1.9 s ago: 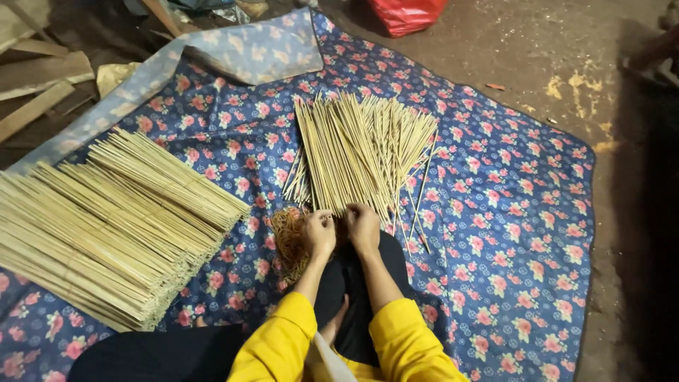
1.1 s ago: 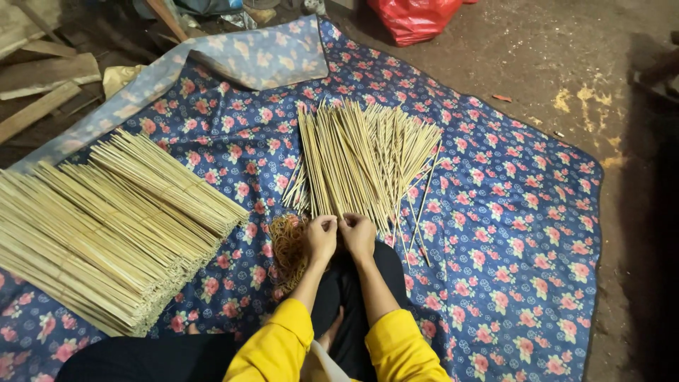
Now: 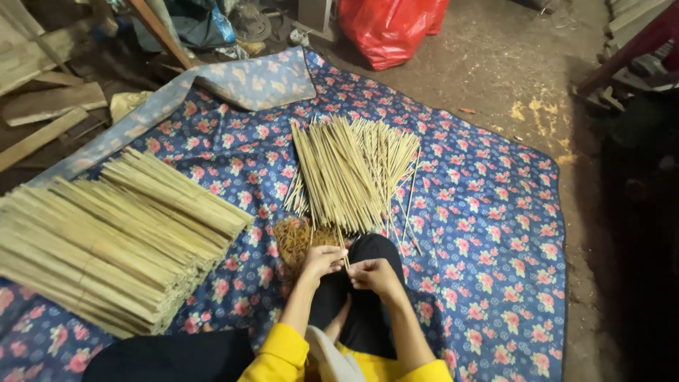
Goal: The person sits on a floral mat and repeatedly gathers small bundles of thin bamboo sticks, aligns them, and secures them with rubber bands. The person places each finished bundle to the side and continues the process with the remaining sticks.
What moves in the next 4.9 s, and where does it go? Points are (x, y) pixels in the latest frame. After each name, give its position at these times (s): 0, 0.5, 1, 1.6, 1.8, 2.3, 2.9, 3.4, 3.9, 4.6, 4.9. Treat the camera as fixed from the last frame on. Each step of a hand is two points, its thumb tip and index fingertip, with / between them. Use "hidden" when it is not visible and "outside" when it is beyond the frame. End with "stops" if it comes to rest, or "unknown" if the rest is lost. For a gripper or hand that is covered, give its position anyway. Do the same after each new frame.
few thin bamboo sticks: (341, 236) (318, 241) (265, 268) (263, 253) (257, 243) stops
few thin bamboo sticks: hidden hidden hidden hidden hidden hidden hidden (281, 233) (259, 251) stops
left hand: (344, 253)/(339, 251) (327, 298)/(324, 288) (288, 309)/(282, 299) (292, 295)/(277, 287) (289, 294)/(279, 286) (321, 223)/(321, 220) (327, 224)/(323, 219) (294, 285)/(290, 277) (311, 266)/(307, 258) (328, 228)/(328, 221) (331, 248)/(327, 240)
right hand: (350, 273)/(350, 272) (329, 318)/(329, 314) (289, 330)/(290, 323) (291, 309)/(294, 302) (313, 274)/(314, 270) (327, 225)/(329, 221) (329, 222)/(331, 223) (294, 296)/(297, 288) (325, 254)/(324, 248) (336, 227)/(337, 223) (331, 259)/(334, 252)

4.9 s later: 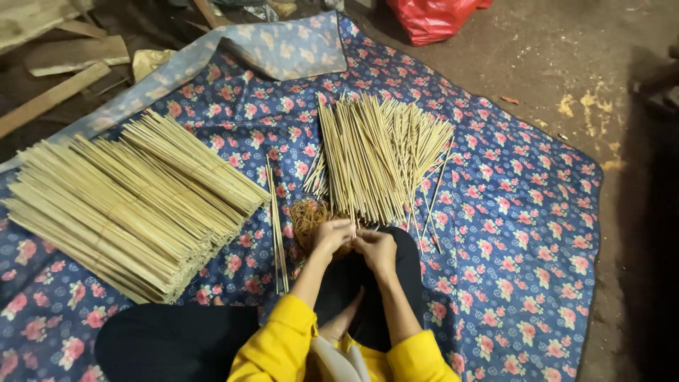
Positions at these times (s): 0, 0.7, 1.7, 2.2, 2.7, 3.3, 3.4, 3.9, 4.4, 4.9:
few thin bamboo sticks: (349, 186) (283, 221) hidden hidden hidden hidden hidden hidden hidden hidden
few thin bamboo sticks: hidden hidden hidden (346, 160) (311, 205) hidden hidden hidden hidden hidden
few thin bamboo sticks: hidden hidden hidden hidden hidden hidden hidden hidden (341, 157) (337, 189)
left hand: (352, 229)/(349, 220) (312, 271)/(298, 260) (348, 201)/(347, 197) (351, 205)/(346, 198) (321, 267)/(317, 250) (334, 228)/(332, 221) (342, 213)/(343, 208) (343, 194)/(339, 190) (345, 201)/(342, 195) (328, 255)/(329, 242)
right hand: (352, 241)/(355, 233) (311, 282)/(312, 272) (355, 205)/(355, 202) (354, 206)/(356, 202) (319, 265)/(322, 256) (350, 222)/(349, 215) (355, 210)/(357, 205) (351, 207)/(353, 203) (351, 204)/(351, 201) (331, 246)/(334, 240)

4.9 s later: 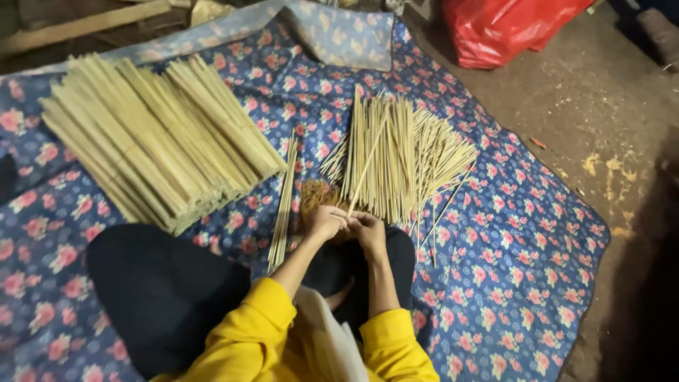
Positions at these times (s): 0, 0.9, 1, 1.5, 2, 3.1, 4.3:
few thin bamboo sticks: hidden hidden hidden hidden (367, 154) (302, 192) hidden
left hand: (342, 226)/(346, 215) (324, 237)/(322, 228) (338, 225)/(338, 217) (362, 199)/(361, 197) (366, 207)/(361, 200) (299, 250)/(289, 227) (368, 193)/(362, 195)
right hand: (347, 219)/(350, 215) (339, 224)/(339, 220) (360, 212)/(361, 207) (369, 196)/(370, 194) (366, 203)/(369, 200) (306, 255)/(308, 246) (374, 200)/(376, 197)

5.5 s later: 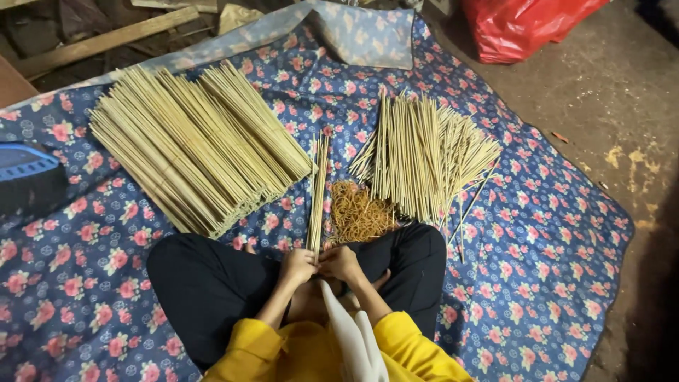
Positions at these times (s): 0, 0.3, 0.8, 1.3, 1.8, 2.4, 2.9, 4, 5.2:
few thin bamboo sticks: hidden hidden hidden (387, 152) (357, 185) (317, 183) hidden hidden hidden
left hand: (316, 270)/(317, 253) (339, 243)/(339, 234) (380, 199)/(381, 194) (382, 201)/(382, 196) (343, 237)/(342, 230) (319, 234)/(304, 213) (371, 199)/(369, 197) (343, 253)/(343, 241) (372, 202)/(373, 199)
right hand: (318, 268)/(319, 258) (351, 236)/(352, 231) (386, 197)/(389, 192) (387, 201)/(390, 198) (335, 253)/(342, 246) (326, 253)/(329, 249) (388, 197)/(394, 192) (345, 243)/(348, 235) (385, 195)/(387, 192)

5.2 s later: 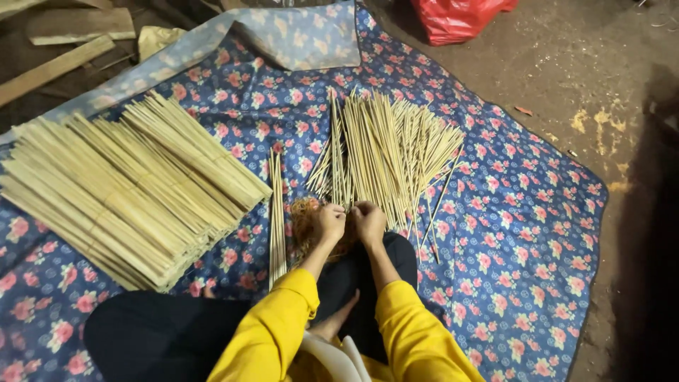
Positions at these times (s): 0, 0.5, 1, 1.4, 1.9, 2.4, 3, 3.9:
few thin bamboo sticks: hidden (345, 156) (352, 174) (334, 233) (276, 229) hidden hidden hidden
few thin bamboo sticks: hidden hidden hidden hidden hidden hidden (347, 161) (284, 224)
left hand: (344, 216)/(344, 213) (342, 214)/(341, 209) (348, 234)/(343, 220) (326, 314)/(327, 292) (282, 307)/(276, 286) (339, 228)/(339, 223) (342, 218)/(341, 210) (295, 304)/(283, 283)
right hand: (353, 209)/(355, 204) (345, 208)/(350, 203) (351, 230)/(353, 227) (330, 306)/(332, 297) (280, 304)/(286, 292) (349, 221)/(350, 215) (346, 209)/(350, 204) (293, 296)/(294, 284)

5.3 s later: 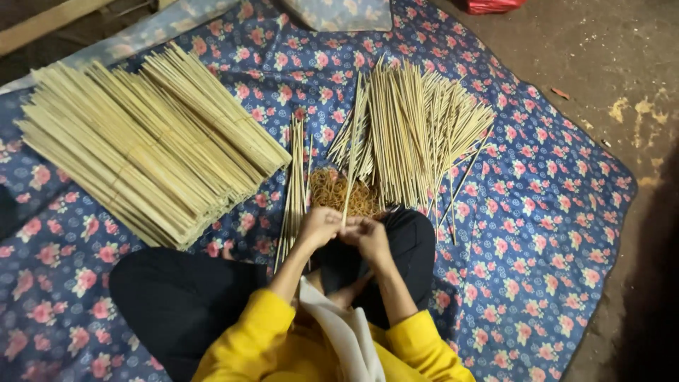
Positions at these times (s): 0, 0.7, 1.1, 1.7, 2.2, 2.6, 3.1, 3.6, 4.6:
few thin bamboo sticks: hidden hidden hidden (342, 125) (312, 186) (302, 198) hidden hidden hidden
few thin bamboo sticks: hidden hidden hidden hidden hidden hidden hidden (374, 130) (301, 204)
left hand: (340, 227)/(340, 219) (322, 226)/(320, 218) (342, 182)/(346, 177) (351, 182)/(353, 182) (313, 249)/(314, 242) (307, 253)/(301, 242) (372, 184)/(370, 179) (376, 180)/(370, 175) (303, 267)/(297, 256)
right hand: (340, 234)/(346, 221) (330, 227)/(331, 223) (348, 175)/(352, 176) (351, 182)/(354, 181) (312, 258)/(310, 244) (313, 258)/(315, 249) (381, 191)/(383, 187) (380, 184)/(382, 181) (312, 272)/(312, 259)

